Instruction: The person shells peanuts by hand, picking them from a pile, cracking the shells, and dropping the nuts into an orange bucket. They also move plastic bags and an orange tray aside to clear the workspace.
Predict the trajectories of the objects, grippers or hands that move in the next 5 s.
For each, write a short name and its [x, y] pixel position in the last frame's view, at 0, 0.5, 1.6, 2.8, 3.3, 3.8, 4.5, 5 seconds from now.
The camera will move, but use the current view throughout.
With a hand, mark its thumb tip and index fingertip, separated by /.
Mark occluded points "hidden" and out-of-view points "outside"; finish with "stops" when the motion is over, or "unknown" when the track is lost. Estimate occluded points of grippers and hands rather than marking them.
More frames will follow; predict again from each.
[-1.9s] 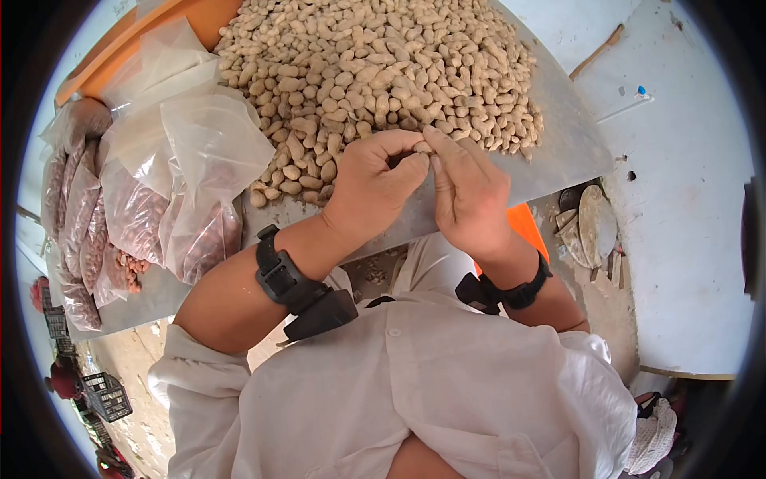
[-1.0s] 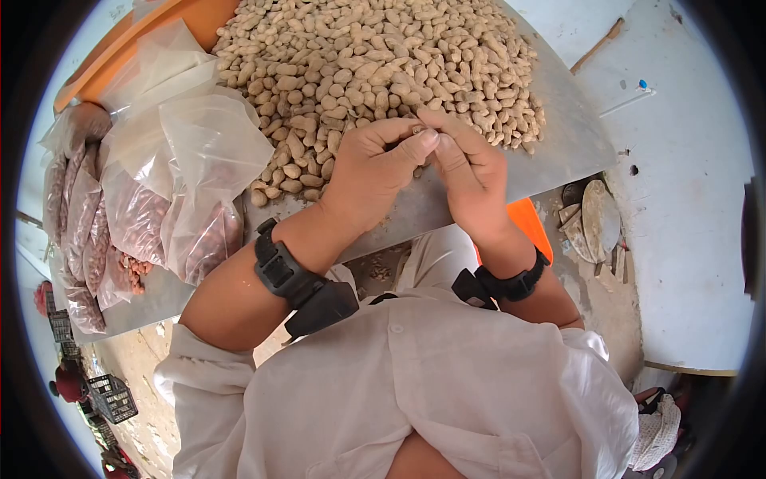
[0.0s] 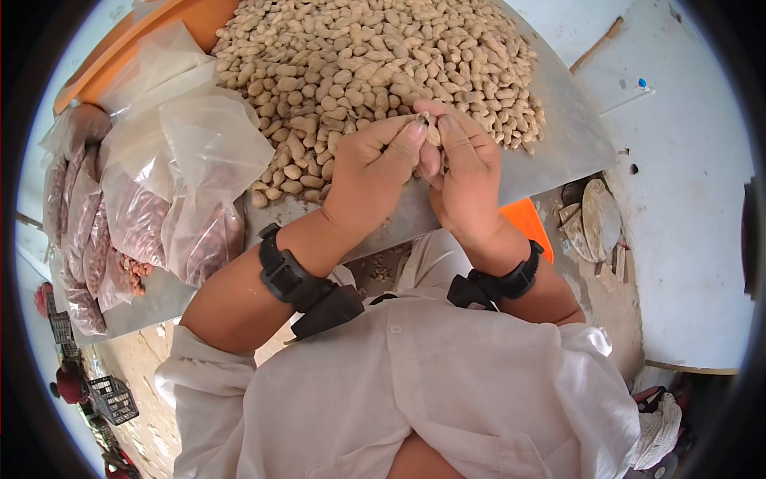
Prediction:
peanut in shell: [430, 129] [418, 128] [419, 127] [412, 122] [418, 122] hidden hidden hidden
peanut in shell: hidden hidden hidden hidden hidden hidden [470, 127] [447, 139]
left hand: [419, 127]/[432, 153] [402, 123]/[411, 141] [418, 141]/[427, 139] [405, 122]/[421, 110] [399, 124]/[419, 134] [398, 126]/[415, 129] [409, 130]/[422, 104] [430, 140]/[440, 137]
right hand: [446, 119]/[418, 109] [428, 131]/[423, 115] [433, 140]/[422, 119] [443, 119]/[429, 133] [422, 133]/[423, 138] [517, 105]/[491, 96] [471, 128]/[467, 111] [460, 144]/[451, 126]

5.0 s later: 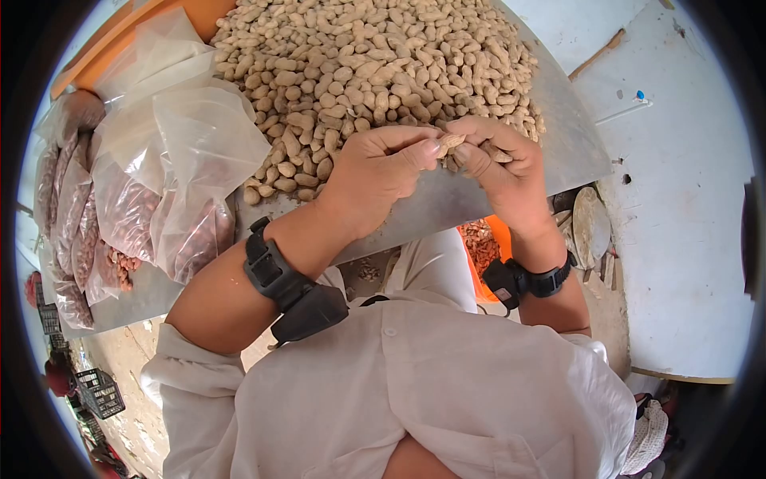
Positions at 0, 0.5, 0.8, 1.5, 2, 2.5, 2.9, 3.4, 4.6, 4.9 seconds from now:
peanut in shell: [449, 144] [441, 149] [436, 145] [427, 135] [410, 142] [449, 148] [523, 211] hidden hidden hidden
left hand: [431, 144]/[441, 141] [433, 167]/[435, 154] [426, 159]/[430, 150] [407, 127]/[421, 144] [402, 132]/[410, 142] [431, 158]/[423, 168] [419, 133]/[434, 161] [377, 109]/[425, 135] [343, 100]/[417, 114] [358, 97]/[420, 111]
right hand: [462, 149]/[453, 130] [446, 156]/[440, 145] [442, 149]/[437, 139] [443, 144]/[434, 124] [421, 157]/[414, 132] [437, 149]/[429, 141] [526, 196]/[520, 193] [559, 203]/[565, 191] [396, 163]/[386, 155] [498, 180]/[496, 170]

